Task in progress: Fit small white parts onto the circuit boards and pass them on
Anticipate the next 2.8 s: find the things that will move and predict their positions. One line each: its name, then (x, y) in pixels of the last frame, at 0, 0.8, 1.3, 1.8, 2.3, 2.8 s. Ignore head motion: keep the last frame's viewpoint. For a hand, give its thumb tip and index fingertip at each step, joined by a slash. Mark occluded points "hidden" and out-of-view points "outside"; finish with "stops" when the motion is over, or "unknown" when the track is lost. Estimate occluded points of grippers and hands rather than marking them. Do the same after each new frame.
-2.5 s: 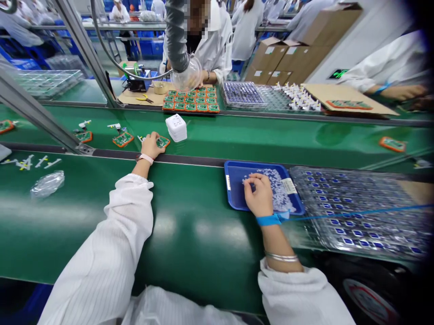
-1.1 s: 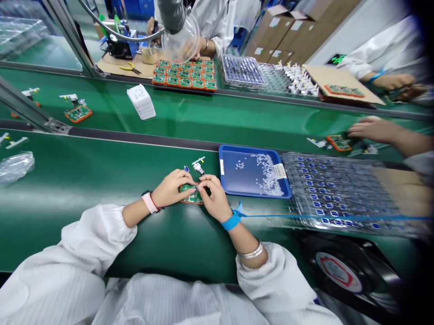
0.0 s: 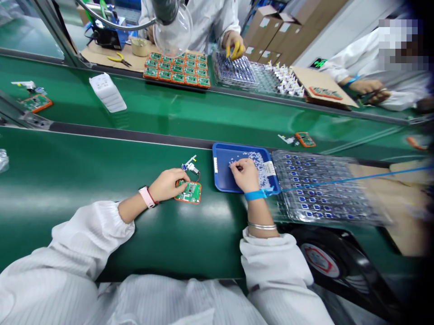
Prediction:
green circuit board in orange case: (189, 192) (188, 195) (189, 192) (193, 124) (161, 120) (81, 107)
left hand: (186, 184)/(190, 185) (192, 186)/(193, 189) (191, 199)/(191, 183) (188, 136)/(178, 124) (159, 120)/(152, 121) (172, 128)/(173, 135)
right hand: (233, 165)/(233, 169) (196, 186)/(195, 190) (206, 180)/(204, 183) (229, 169)/(227, 170) (232, 168)/(231, 168) (237, 155)/(235, 157)

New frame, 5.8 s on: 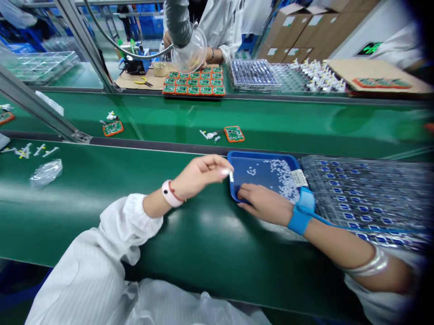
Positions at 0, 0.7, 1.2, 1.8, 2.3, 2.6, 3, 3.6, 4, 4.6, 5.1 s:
green circuit board in orange case: (234, 135) (221, 132) (211, 156) (195, 194) (197, 199) stops
left hand: (227, 170)/(226, 168) (220, 136)/(214, 139) unknown
right hand: (239, 203)/(240, 202) (240, 204)/(240, 202) (260, 168)/(259, 173) (258, 168)/(258, 174) (203, 190)/(202, 195) (204, 190)/(204, 196) (253, 170)/(252, 175) (258, 173)/(258, 177) (258, 173)/(259, 177) (203, 190)/(203, 195) (204, 191)/(203, 196)

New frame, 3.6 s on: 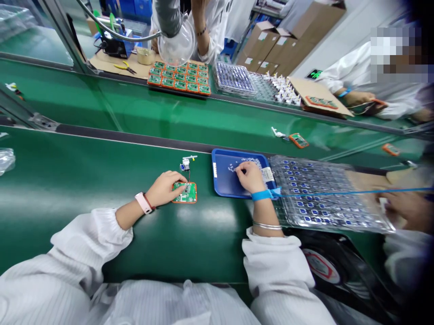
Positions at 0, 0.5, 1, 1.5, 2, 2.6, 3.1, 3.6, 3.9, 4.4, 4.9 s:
green circuit board in orange case: (185, 192) (185, 193) (183, 194) (183, 195) (191, 180) (167, 124) (52, 105) stops
left hand: (185, 187)/(187, 185) (185, 187)/(186, 185) (187, 185)/(188, 187) (185, 184)/(185, 187) (187, 186)/(187, 166) (170, 132)/(165, 118) (194, 117)/(193, 153) (196, 115)/(195, 157) (190, 129)/(193, 159) (179, 135)/(182, 159) (183, 146)/(183, 165)
right hand: (237, 168)/(237, 172) (237, 169)/(238, 173) (190, 185)/(190, 190) (190, 185)/(190, 190) (241, 168)/(240, 169) (234, 169)/(231, 163) (231, 169)/(231, 163) stops

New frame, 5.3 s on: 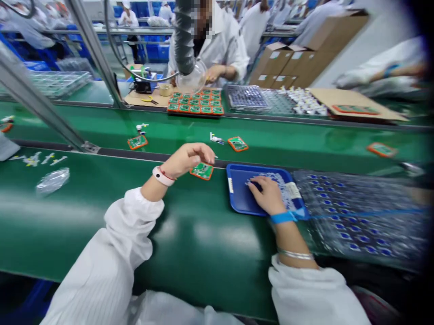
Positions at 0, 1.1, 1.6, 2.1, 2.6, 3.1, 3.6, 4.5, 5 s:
green circuit board in orange case: (201, 171) (202, 204) (200, 205) (200, 205) (201, 204) (201, 203) (200, 206) (205, 127) (184, 138)
green circuit board in orange case: (237, 144) (237, 144) (237, 144) (237, 144) (237, 144) (237, 144) (237, 144) (237, 144) (161, 133)
left hand: (205, 164)/(210, 165) (207, 202)/(208, 197) (203, 197)/(202, 201) (202, 196)/(202, 200) (202, 197)/(204, 193) (203, 195)/(204, 195) (204, 198)/(204, 200) (211, 139)/(202, 123) (165, 135)/(157, 136)
right hand: (250, 184)/(249, 182) (232, 188)/(231, 192) (207, 198)/(207, 202) (207, 198)/(206, 203) (258, 176)/(258, 181) (247, 180)/(246, 185) (208, 198)/(208, 202) (250, 195)/(250, 200) (251, 197)/(249, 201)

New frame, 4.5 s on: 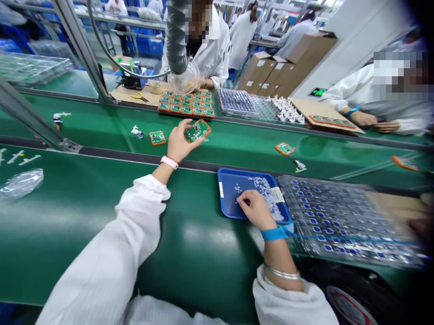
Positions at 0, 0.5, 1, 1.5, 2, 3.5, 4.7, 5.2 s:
green circuit board in orange case: (197, 131) (106, 136) stops
green circuit board in orange case: (157, 137) (149, 136) (149, 128) (189, 211) (187, 216) (194, 214) (190, 220) (196, 219)
left hand: (202, 143)/(193, 126) (154, 135)/(146, 135) (140, 133)/(138, 132) (186, 201)/(188, 200) (190, 205)/(189, 208) (195, 229)/(198, 205) (194, 208)/(195, 213) (193, 229)/(200, 206)
right hand: (238, 199)/(238, 203) (239, 200)/(237, 204) (239, 201)/(237, 205) (201, 207)/(200, 210) (194, 205)/(193, 209) (239, 183)/(240, 188) (200, 210)/(199, 215) (244, 190)/(244, 193)

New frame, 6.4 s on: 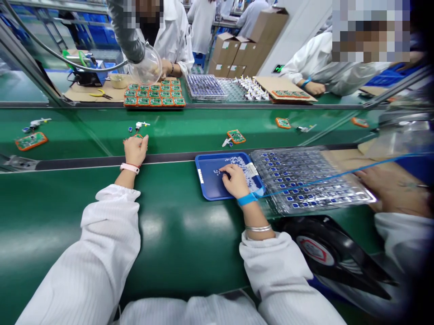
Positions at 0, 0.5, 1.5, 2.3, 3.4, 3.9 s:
green circuit board in orange case: (136, 140) (122, 136) stops
green circuit board in orange case: (236, 136) (236, 136) (236, 136) (191, 122) (165, 207) (165, 209)
left hand: (147, 137)/(147, 150) (163, 143)/(164, 142) (189, 142)/(192, 141) (182, 143)/(172, 128) (175, 196)/(176, 198) (174, 195)/(175, 197)
right hand: (225, 175)/(218, 172) (223, 174)/(218, 172) (222, 174)/(217, 172) (223, 171)/(221, 174) (178, 194)/(178, 198) (179, 194)/(179, 199)

